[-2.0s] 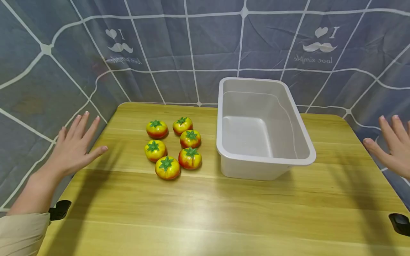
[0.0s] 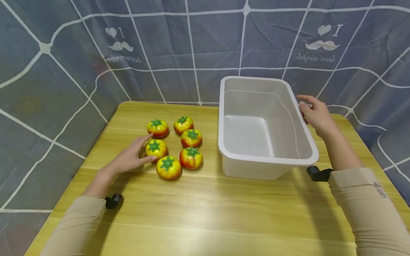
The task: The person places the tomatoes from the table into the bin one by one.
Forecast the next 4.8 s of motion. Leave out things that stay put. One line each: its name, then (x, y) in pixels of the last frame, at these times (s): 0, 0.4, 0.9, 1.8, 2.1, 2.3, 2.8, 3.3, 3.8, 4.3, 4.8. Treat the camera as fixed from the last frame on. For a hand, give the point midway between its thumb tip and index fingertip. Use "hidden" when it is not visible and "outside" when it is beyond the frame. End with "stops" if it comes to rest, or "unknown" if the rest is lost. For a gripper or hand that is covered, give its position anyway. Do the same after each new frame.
yellow-red tomato: (156, 150) (156, 150) (156, 150) (153, 144) (155, 140) (160, 136) (173, 127) (187, 119) (208, 105) (226, 103) (239, 109)
left hand: (151, 145) (153, 147) (154, 148) (151, 141) (154, 138) (159, 134) (172, 126) (187, 118) (207, 103) (225, 101) (238, 108)

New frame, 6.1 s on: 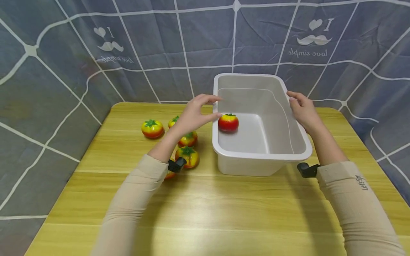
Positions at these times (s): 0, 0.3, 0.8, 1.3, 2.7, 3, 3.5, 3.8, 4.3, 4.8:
yellow-red tomato: (152, 129) (152, 129) (152, 129) (152, 129) (154, 129) (155, 127) (158, 120) (159, 113) (173, 109) (186, 103)
left hand: (219, 107) (195, 106) (159, 108) (150, 118) (150, 124) (151, 122) (155, 116) (156, 110) (170, 104) (184, 98)

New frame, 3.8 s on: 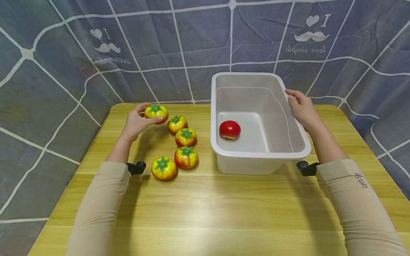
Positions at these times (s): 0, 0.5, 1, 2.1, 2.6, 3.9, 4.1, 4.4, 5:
yellow-red tomato: (156, 114) (171, 109) (183, 102) (228, 111) (231, 115) (254, 147) stops
left hand: (155, 111) (168, 105) (181, 98) (226, 108) (230, 112) (206, 107) (196, 111) (180, 120) (164, 143)

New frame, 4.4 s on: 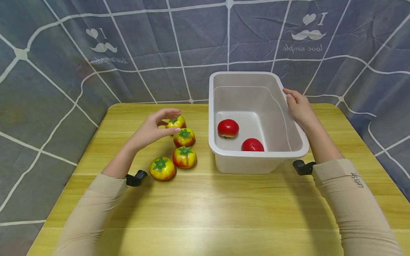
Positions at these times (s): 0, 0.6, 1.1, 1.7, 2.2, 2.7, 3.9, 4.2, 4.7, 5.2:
yellow-red tomato: (163, 169) (163, 169) (163, 169) (162, 169) (161, 167) (159, 165) (153, 149) (155, 144) (160, 134) (171, 122)
left hand: (178, 120) (162, 143) (157, 158) (159, 167) unknown

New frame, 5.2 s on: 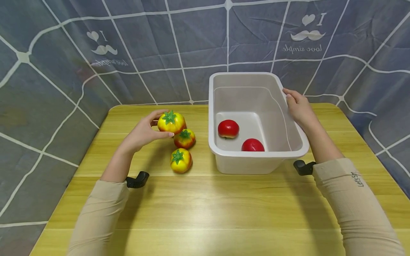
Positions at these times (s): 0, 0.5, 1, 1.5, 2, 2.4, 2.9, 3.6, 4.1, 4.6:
yellow-red tomato: (171, 123) (183, 110) (196, 103) (206, 102) (217, 101) (224, 103) (227, 106) stops
left hand: (168, 122) (180, 109) (193, 102) (205, 101) (215, 100) (223, 102) (225, 104) stops

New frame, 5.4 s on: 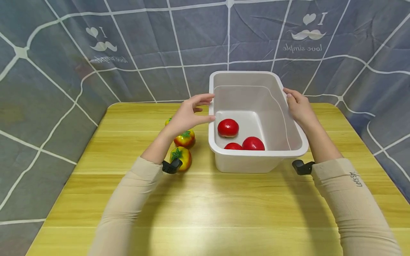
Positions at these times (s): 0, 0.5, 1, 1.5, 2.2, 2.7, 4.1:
yellow-red tomato: (181, 159) (181, 159) (181, 159) (181, 159) (182, 158) (184, 159) (189, 154)
left hand: (213, 106) (191, 118) (174, 137) (172, 150) (176, 156) (179, 158) (186, 153)

